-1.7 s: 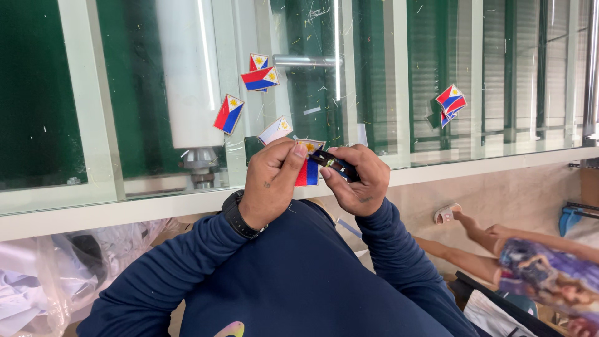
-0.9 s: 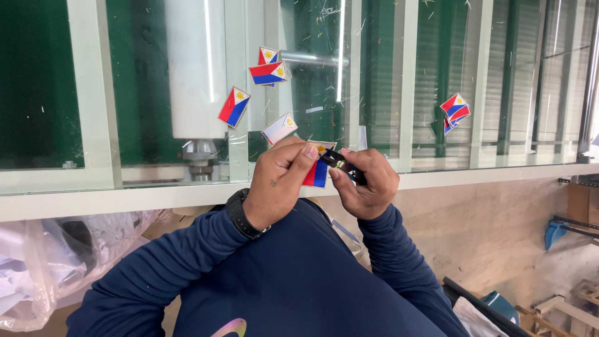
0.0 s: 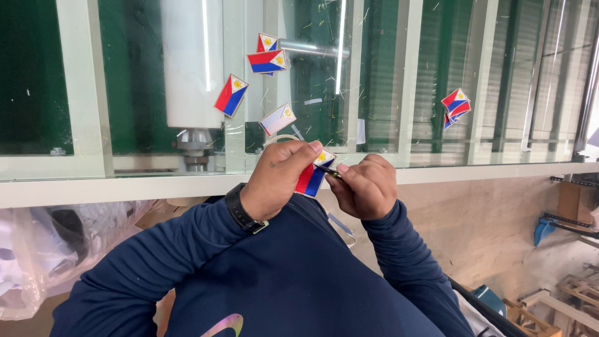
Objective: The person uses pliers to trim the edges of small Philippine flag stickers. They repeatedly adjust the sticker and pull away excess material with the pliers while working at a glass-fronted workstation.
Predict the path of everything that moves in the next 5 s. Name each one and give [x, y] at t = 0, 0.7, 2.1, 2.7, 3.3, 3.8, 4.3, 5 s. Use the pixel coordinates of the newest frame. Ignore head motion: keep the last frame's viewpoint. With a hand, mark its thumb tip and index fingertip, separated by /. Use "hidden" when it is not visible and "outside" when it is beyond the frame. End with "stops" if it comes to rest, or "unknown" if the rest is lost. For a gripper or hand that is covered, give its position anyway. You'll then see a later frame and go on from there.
Philippine flag patch: [314, 172] [317, 163] [301, 168] [302, 170] [304, 174] [308, 186] [307, 178] [307, 175]
black thread snips: [336, 173] [350, 168] [349, 168] [350, 168] [349, 168] [356, 176] [350, 171] [342, 173]
left hand: [316, 144]/[324, 164] [309, 158]/[322, 154] [296, 160]/[309, 152] [300, 160]/[313, 153] [302, 158]/[315, 159] [309, 163]/[327, 170] [309, 160]/[320, 169] [311, 156]/[320, 165]
right hand: [329, 172]/[341, 166] [339, 172]/[353, 151] [344, 173]/[355, 149] [345, 173]/[358, 150] [343, 173]/[355, 149] [345, 186]/[355, 158] [346, 178]/[356, 155] [335, 178]/[350, 171]

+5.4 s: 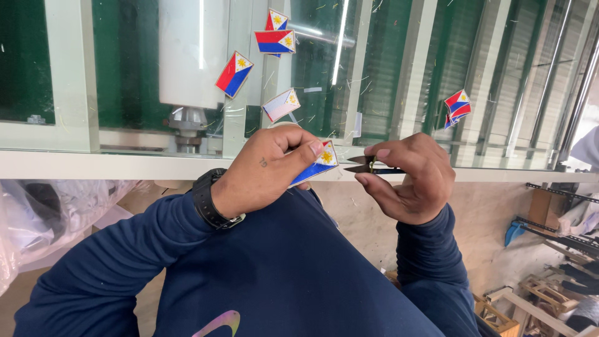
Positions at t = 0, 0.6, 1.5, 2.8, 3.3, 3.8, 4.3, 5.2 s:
Philippine flag patch: [313, 163] [317, 167] [316, 168] [322, 175] [319, 169] [322, 174] [317, 168] [318, 164]
black thread snips: [370, 166] [359, 160] [360, 158] [369, 157] [370, 158] [363, 161] [367, 159] [361, 159]
left hand: [318, 146]/[323, 155] [321, 149]/[324, 159] [322, 151]/[323, 159] [326, 156]/[329, 167] [326, 151]/[329, 158] [330, 155]/[332, 164] [324, 152]/[327, 160] [326, 160]/[327, 157]
right hand: [352, 168]/[384, 152] [343, 162]/[375, 147] [347, 155]/[376, 145] [351, 165]/[384, 128] [350, 158]/[390, 133] [344, 167]/[378, 131] [350, 156]/[386, 137] [344, 162]/[386, 144]

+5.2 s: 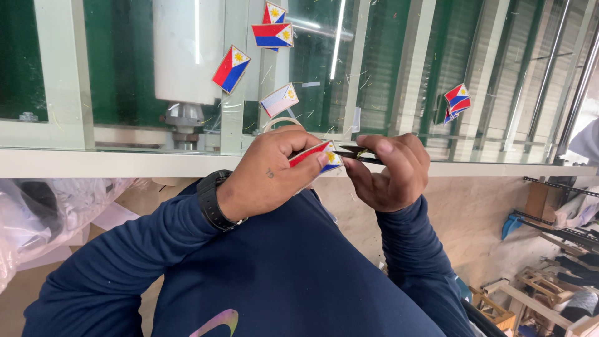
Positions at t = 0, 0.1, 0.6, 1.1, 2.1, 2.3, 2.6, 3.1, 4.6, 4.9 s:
Philippine flag patch: [316, 160] [312, 155] [303, 154] [309, 162] [311, 164] stops
black thread snips: [360, 154] [362, 154] [381, 153] [348, 156] [346, 153] [343, 155] [342, 157] [341, 155] [355, 153] [352, 151]
left hand: [324, 155]/[326, 152] [321, 154]/[321, 151] [311, 146]/[311, 147] [319, 154]/[322, 151] [314, 156]/[325, 148] [312, 159]/[322, 150] [311, 160]/[321, 149] [309, 161]/[320, 148] [312, 162]/[322, 147] [315, 160]/[323, 148]
right hand: [343, 157]/[386, 139] [343, 159]/[382, 127] [367, 156]/[387, 139] [337, 159]/[354, 143] [335, 154]/[355, 144] [335, 154]/[352, 148] [334, 154]/[352, 150] [333, 154]/[353, 148] [339, 151]/[361, 141] [336, 151]/[359, 140]

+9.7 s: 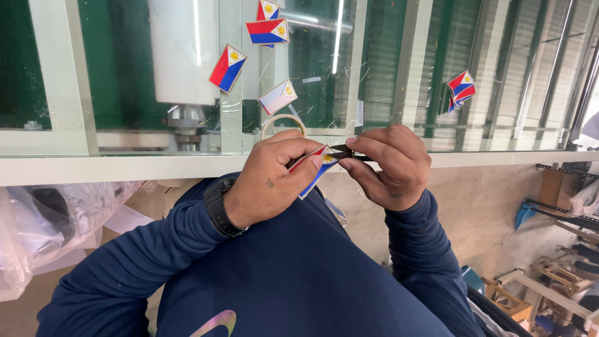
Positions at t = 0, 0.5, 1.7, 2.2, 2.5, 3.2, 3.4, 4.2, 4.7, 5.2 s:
black thread snips: [352, 154] [351, 153] [354, 151] [344, 151] [348, 151] [365, 153] [358, 154] [340, 151] [346, 150] [364, 150]
left hand: [320, 158]/[326, 151] [318, 161]/[325, 152] [320, 159]/[327, 147] [318, 158]/[325, 146] [318, 159]/[324, 148] [322, 158]/[327, 152] [323, 159]/[327, 155] [321, 157]/[324, 146] [316, 149]/[323, 153] [312, 146]/[320, 151]
right hand: [338, 158]/[353, 140] [338, 157]/[352, 144] [340, 151]/[358, 140] [335, 149]/[354, 144] [335, 152]/[354, 141] [348, 156]/[367, 138] [343, 157]/[362, 141] [337, 148]/[352, 149] [337, 151]/[356, 144] [347, 150]/[369, 138]

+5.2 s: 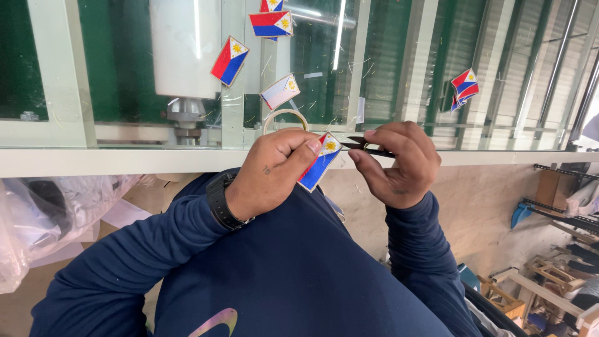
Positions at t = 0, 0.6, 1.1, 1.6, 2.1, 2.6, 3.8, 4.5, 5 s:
black thread snips: [367, 147] [341, 147] [343, 148] [342, 147] [350, 155] [373, 158] [354, 150] [344, 148] [343, 147]
left hand: [314, 142]/[322, 147] [314, 136]/[324, 148] [314, 135]/[328, 147] [313, 137]/[324, 149] [316, 141]/[325, 162] [316, 140]/[330, 153] [317, 139]/[326, 145] [316, 137]/[325, 142] [312, 134]/[330, 146]
right hand: [349, 147]/[372, 135] [337, 145]/[352, 143] [336, 146]/[354, 144] [337, 146]/[355, 142] [336, 154]/[358, 144] [356, 161]/[383, 144] [343, 151]/[361, 137] [338, 147]/[355, 143] [337, 148]/[354, 145]

